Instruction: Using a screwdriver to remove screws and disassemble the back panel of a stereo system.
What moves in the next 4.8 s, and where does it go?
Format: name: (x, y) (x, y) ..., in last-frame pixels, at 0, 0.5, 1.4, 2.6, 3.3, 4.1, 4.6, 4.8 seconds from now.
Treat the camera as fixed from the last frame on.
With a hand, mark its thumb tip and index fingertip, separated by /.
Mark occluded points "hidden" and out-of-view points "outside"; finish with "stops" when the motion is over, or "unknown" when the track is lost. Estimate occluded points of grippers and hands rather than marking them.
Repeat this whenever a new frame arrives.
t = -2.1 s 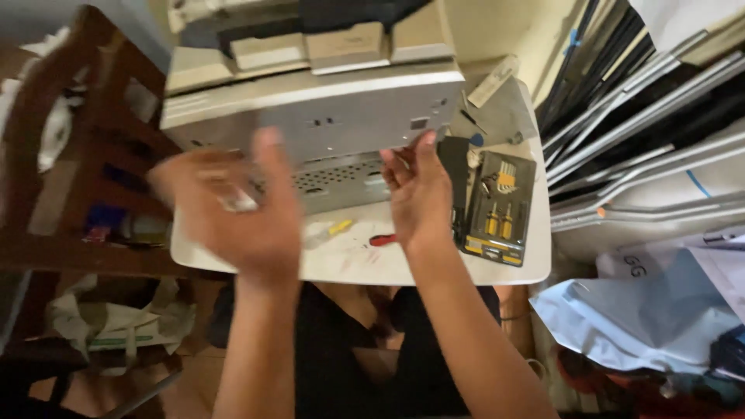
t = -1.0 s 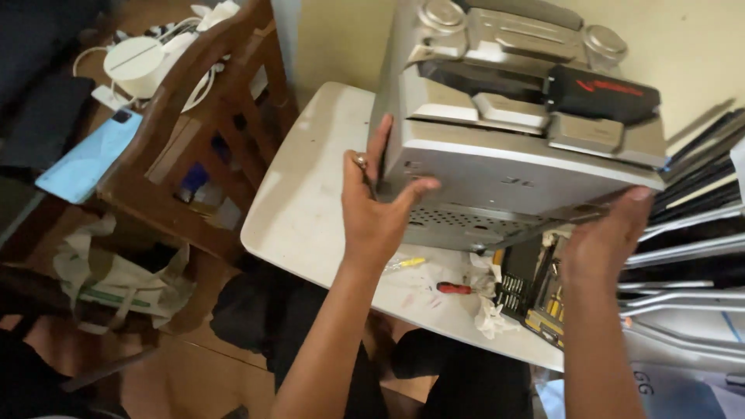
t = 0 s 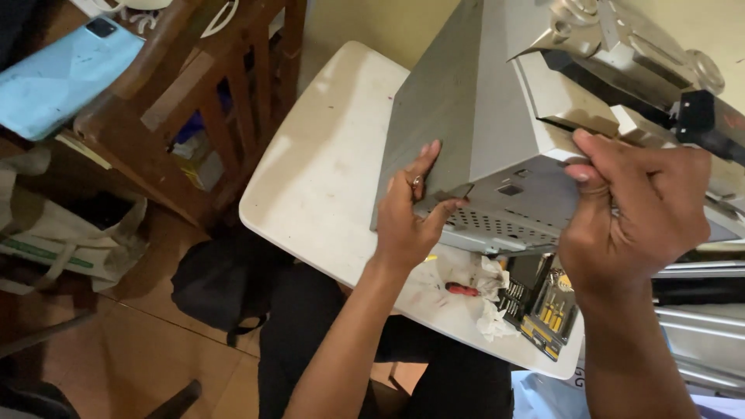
silver stereo system: (547, 145) (555, 143) (635, 155) (657, 229) stops
yellow and clear screwdriver handle: (430, 258) (430, 258) (430, 258) (430, 258) (430, 258) (553, 379) (573, 397) (566, 396)
metal screwdriver shaft: (416, 184) (416, 185) (420, 195) hidden (462, 308) (604, 364) (580, 384) (579, 383)
left hand: (460, 200)/(432, 159) (458, 201)/(430, 153) (463, 206)/(423, 211) (396, 260)/(402, 255) (467, 307)/(470, 301) (556, 389)/(560, 368) (563, 406)/(591, 386) (549, 404)/(590, 386)
right hand: (585, 139)/(581, 137) (577, 146)/(581, 139) (591, 169)/(606, 143) (444, 323)/(450, 298) (474, 304)/(471, 298) (599, 381)/(586, 354) (593, 394)/(591, 378) (592, 391)/(584, 378)

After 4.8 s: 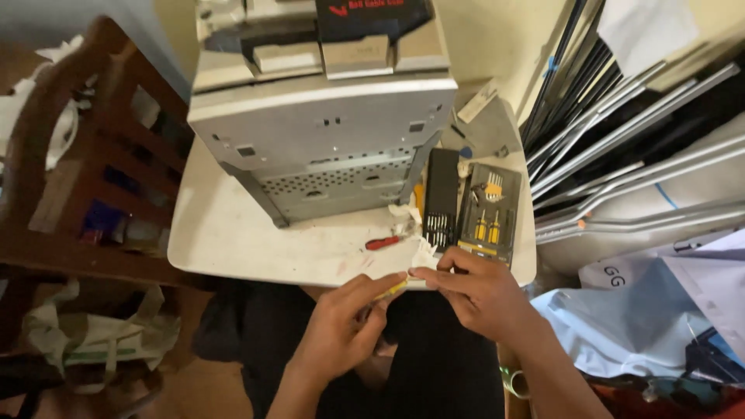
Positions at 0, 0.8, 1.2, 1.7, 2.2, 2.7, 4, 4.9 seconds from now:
yellow and clear screwdriver handle: (390, 292) (371, 318) (347, 317) (340, 327) (343, 322) (351, 334) (378, 327) (369, 298)
metal screwdriver shaft: (413, 277) (401, 305) (375, 300) (366, 308) (369, 308) (389, 314) (391, 308) (386, 272)
left hand: (379, 306)/(404, 275) (377, 329)/(388, 306) (355, 323)/(368, 298) (342, 328)/(358, 306) (345, 323)/(362, 306) (362, 338)/(369, 322) (373, 327)/(383, 321) (378, 292)/(382, 284)
right hand: (435, 279)/(409, 270) (398, 316)/(383, 302) (383, 303)/(357, 296) (380, 312)/(352, 306) (384, 309)/(361, 302) (390, 314)/(369, 297) (394, 296)/(386, 294) (383, 281)/(368, 264)

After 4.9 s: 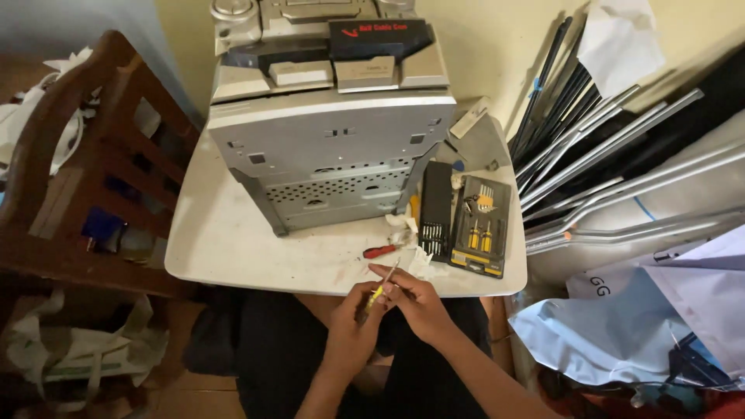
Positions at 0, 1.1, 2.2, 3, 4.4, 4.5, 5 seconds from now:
yellow and clear screwdriver handle: (371, 301) (372, 279) hidden hidden (230, 249) (237, 249) hidden
metal screwdriver shaft: (388, 276) (386, 261) (335, 234) (331, 236) (221, 220) (227, 222) (263, 193)
left hand: (381, 295)/(384, 287) (380, 276)/(390, 279) (336, 244)/(343, 252) (333, 248)/(338, 250) (237, 234)/(251, 233) (242, 236)/(254, 235) (262, 224)/(257, 195)
right hand: (386, 284)/(370, 269) (391, 252)/(385, 249) (487, 234)/(490, 230) (359, 286)/(362, 276) (268, 172)/(267, 167) (269, 170)/(270, 167) (268, 162)/(274, 174)

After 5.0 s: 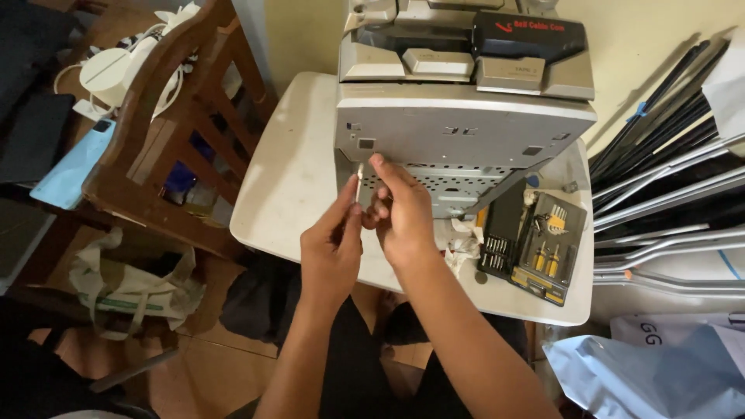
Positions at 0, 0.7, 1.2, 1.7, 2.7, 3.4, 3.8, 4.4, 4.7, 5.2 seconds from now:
yellow and clear screwdriver handle: hidden hidden hidden (370, 254) (368, 217) (369, 230) (371, 223) (367, 221) (364, 237) (364, 230)
metal screwdriver shaft: (359, 184) (371, 178) (371, 180) (371, 176) (369, 167) stops
left hand: (352, 216)/(352, 185) (369, 208)/(367, 179) (368, 209)/(367, 180) (377, 198)/(368, 178) (369, 223)/(362, 192) (359, 214)/(370, 180) (370, 204)/(366, 171) (380, 207)/(366, 166) (361, 198)/(366, 170) (379, 217)/(360, 194)
right hand: (374, 155)/(372, 167) (378, 155)/(368, 162) (375, 159)/(371, 167) (385, 184)/(382, 178) (371, 158)/(358, 152) (394, 148)/(395, 86) (373, 149)/(386, 88) (373, 144)/(386, 87) (375, 143)/(388, 88) (370, 149)/(385, 88)

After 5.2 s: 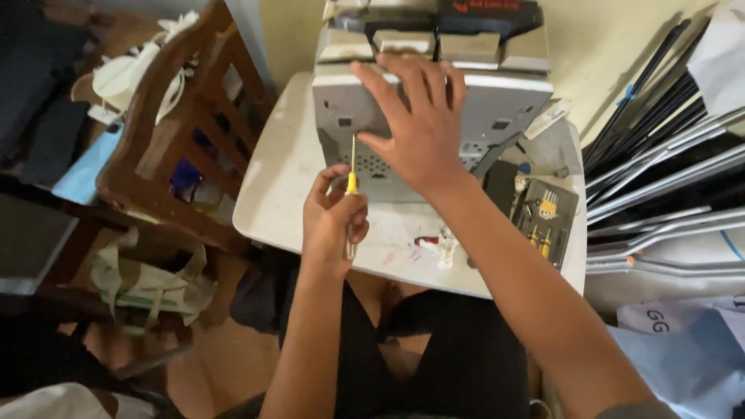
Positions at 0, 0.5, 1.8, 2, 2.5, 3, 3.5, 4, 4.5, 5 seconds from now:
yellow and clear screwdriver handle: (350, 209) (344, 192) (350, 212) (363, 211) (355, 210) (350, 208) (334, 218) (356, 196) (358, 214) (338, 191)
metal screwdriver shaft: (353, 152) (350, 153) (352, 153) (357, 156) (355, 154) (354, 157) (327, 171) (373, 159) (373, 181) (338, 157)
left hand: (364, 197)/(347, 175) (352, 192)/(347, 174) (348, 181)/(358, 160) (351, 174)/(363, 159) (354, 187)/(349, 171) (348, 188)/(349, 176) (339, 200)/(333, 187) (380, 192)/(373, 175) (379, 211)/(377, 203) (352, 184)/(352, 179)
right hand: (355, 134)/(360, 72) (353, 131)/(357, 69) (361, 125)/(358, 73) (370, 124)/(364, 82) (371, 141)/(355, 144) (360, 136)/(355, 139) (357, 139)/(358, 144) (380, 184)/(377, 180) (382, 202)/(381, 208) (379, 204)/(364, 182)

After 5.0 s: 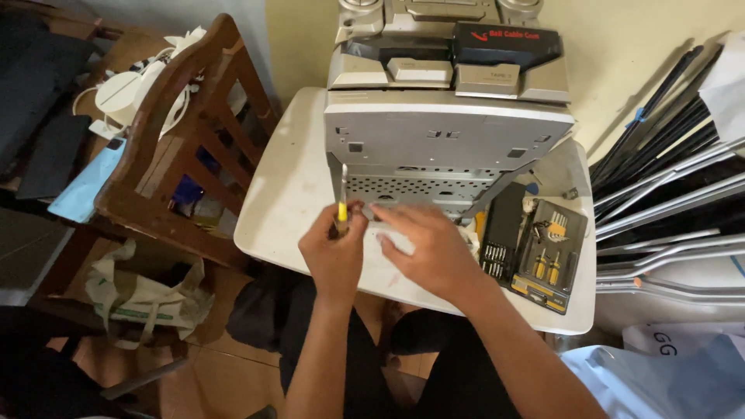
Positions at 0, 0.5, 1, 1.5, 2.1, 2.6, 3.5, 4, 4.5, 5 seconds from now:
yellow and clear screwdriver handle: (342, 218) (351, 181) (346, 182) (339, 180) (351, 181) (348, 178) (351, 189) (350, 186) (351, 188) (349, 198)
metal screwdriver shaft: (343, 183) (351, 148) (336, 148) (323, 145) (346, 149) (338, 144) (337, 166) (345, 167) (353, 171) (348, 185)
left hand: (358, 210)/(357, 206) (363, 166)/(363, 159) (361, 166)/(365, 165) (357, 162)/(360, 161) (363, 164)/(363, 163) (357, 164)/(359, 164) (362, 162)/(361, 161) (360, 160)/(360, 163) (358, 161)/(356, 161) (357, 172)/(356, 168)
right hand: (386, 233)/(371, 211) (415, 132)/(399, 97) (414, 135)/(399, 100) (413, 130)/(400, 99) (409, 131)/(397, 99) (406, 132)/(395, 101) (406, 132)/(394, 101) (403, 132)/(393, 102) (403, 134)/(395, 103) (403, 140)/(395, 109)

